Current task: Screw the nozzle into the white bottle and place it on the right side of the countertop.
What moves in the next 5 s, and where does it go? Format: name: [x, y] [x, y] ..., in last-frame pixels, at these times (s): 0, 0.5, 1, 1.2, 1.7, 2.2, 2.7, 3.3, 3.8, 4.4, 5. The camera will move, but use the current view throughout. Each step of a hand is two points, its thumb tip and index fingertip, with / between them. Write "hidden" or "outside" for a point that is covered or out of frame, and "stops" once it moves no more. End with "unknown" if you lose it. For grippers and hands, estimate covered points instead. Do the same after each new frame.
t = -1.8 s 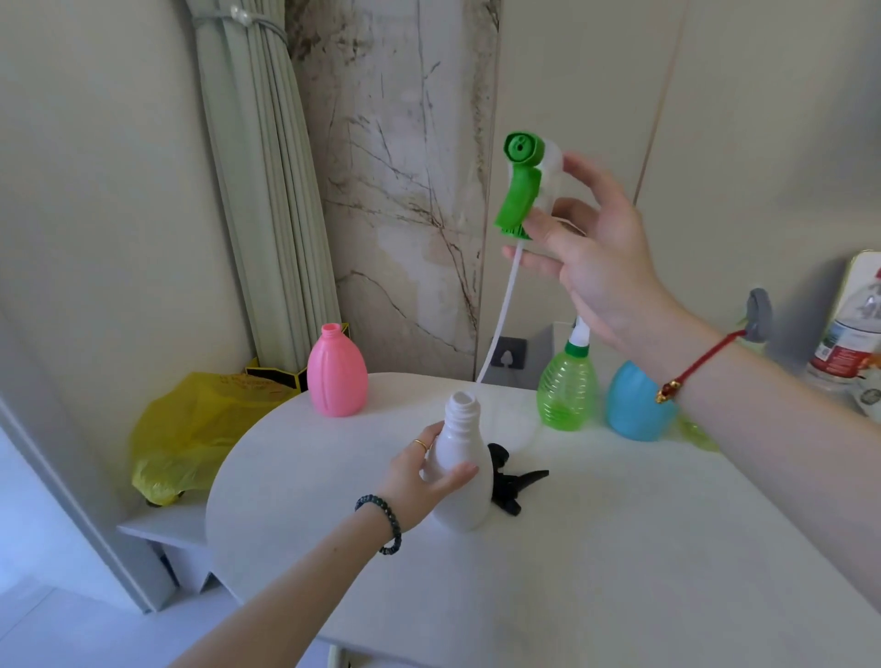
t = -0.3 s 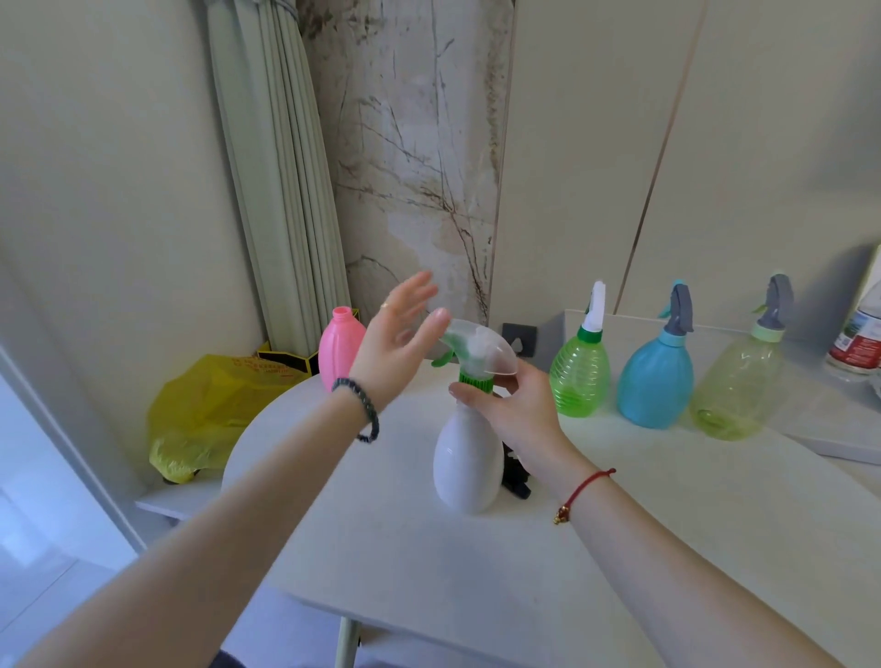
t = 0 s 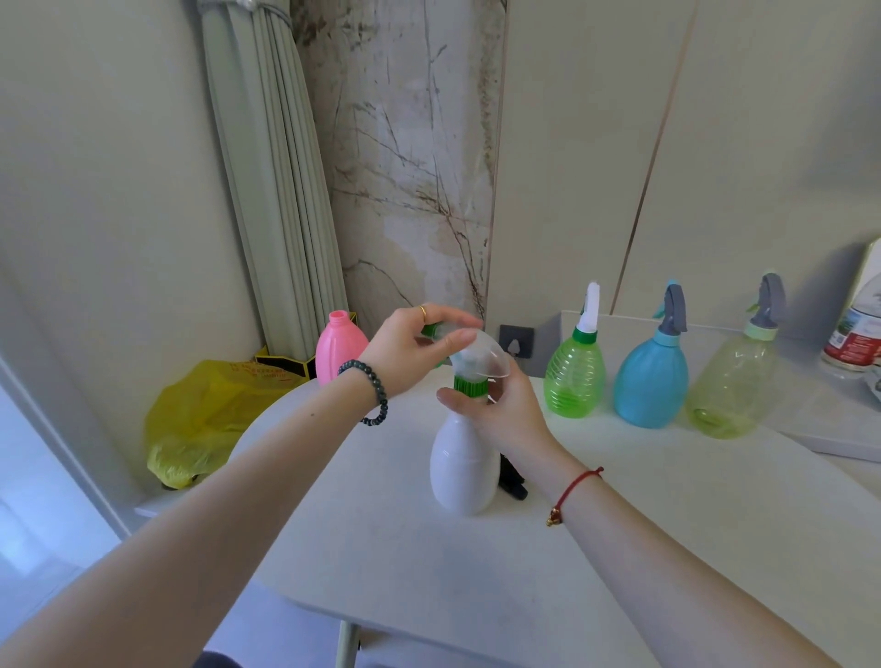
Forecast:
white plastic bottle: [464, 460] [466, 461] [466, 461] [466, 460] [468, 458] [468, 457] [467, 458] [467, 458] [465, 463] [458, 467] [475, 354]
green and translucent white spray nozzle: [472, 354] [475, 355] [474, 353] [474, 352] [472, 356] [476, 355] [478, 356] [478, 360] [478, 363] [469, 363] [484, 260]
left hand: [476, 329]/[483, 323] [480, 331]/[487, 322] [478, 336]/[479, 303] [455, 389]/[412, 324] [481, 473]/[456, 418] [479, 472]/[457, 422] [482, 474]/[453, 419] [483, 473]/[452, 420] [477, 480]/[463, 417] [450, 462]/[442, 417] [463, 356]/[458, 326]
right hand: [436, 389]/[460, 357] [443, 394]/[460, 361] [457, 387]/[457, 367] [450, 390]/[462, 370] [466, 396]/[466, 356] [457, 398]/[485, 338] [464, 393]/[492, 345] [456, 395]/[483, 352] [462, 403]/[462, 378] [474, 442]/[490, 409] [468, 379]/[490, 333]

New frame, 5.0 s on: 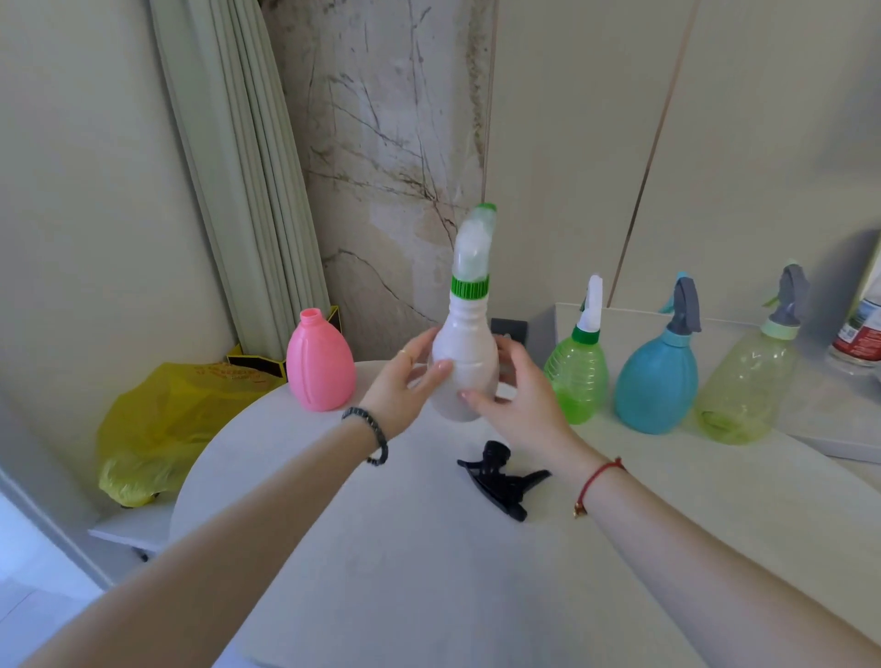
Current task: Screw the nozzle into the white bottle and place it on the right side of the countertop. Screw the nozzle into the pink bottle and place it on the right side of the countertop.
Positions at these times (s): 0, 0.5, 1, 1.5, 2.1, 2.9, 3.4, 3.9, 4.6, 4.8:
white plastic bottle: [464, 361] [483, 354] stops
green and translucent white spray nozzle: [474, 252] [492, 277] stops
pink plastic bottle: [319, 364] [319, 364] [319, 364] [324, 367] [418, 466] [440, 477] [466, 488] stops
black spray nozzle: [501, 483] [501, 483] [501, 483] [501, 483] [501, 483] [585, 287] [488, 355] [452, 394] [468, 384] [468, 385]
left hand: [451, 362]/[445, 327] [479, 358]/[465, 337] [353, 335]/[305, 294] [329, 359]/[310, 326] [428, 464]/[406, 413] [450, 469]/[427, 419] [477, 481]/[455, 425] stops
right hand: [456, 390]/[481, 336] [478, 376]/[496, 338] [426, 386]/[437, 343] [310, 387]/[337, 334] [460, 480]/[450, 418] [563, 303]/[564, 297] [477, 364]/[477, 363] [443, 419]/[461, 410] [443, 430]/[474, 364] [454, 419]/[475, 345]

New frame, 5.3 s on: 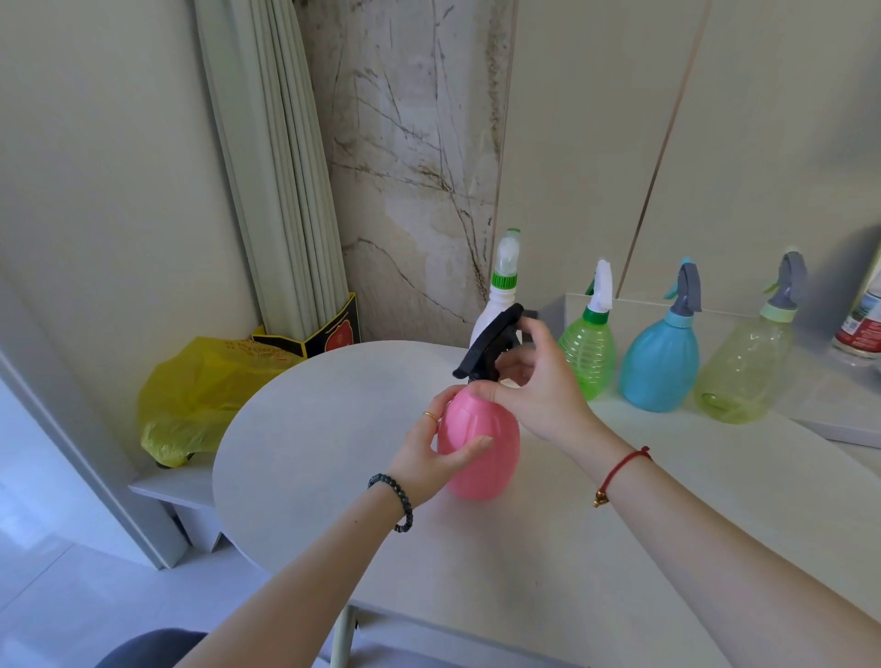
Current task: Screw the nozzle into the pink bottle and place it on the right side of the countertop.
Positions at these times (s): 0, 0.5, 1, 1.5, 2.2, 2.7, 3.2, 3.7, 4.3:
pink plastic bottle: [479, 445] [479, 444] [479, 443] [480, 444] [481, 444] [481, 444] [482, 444] [478, 441] [417, 328]
black spray nozzle: [491, 346] [496, 349] [502, 365] [472, 349] [487, 354] [491, 352] [493, 351] [491, 350] [425, 260]
left hand: [490, 433]/[472, 383] [491, 433]/[469, 384] [490, 434]/[470, 385] [491, 434]/[470, 385] [494, 435]/[474, 384] [494, 434]/[474, 385] [502, 441]/[470, 387] [469, 456]/[453, 405] [422, 336]/[396, 307]
right hand: [466, 388]/[497, 319] [474, 370]/[465, 288] [488, 331]/[458, 335] [469, 360]/[480, 353] [484, 365]/[481, 343] [489, 392]/[495, 365] [475, 393]/[473, 368] [475, 479]/[502, 408] [403, 340]/[438, 306]

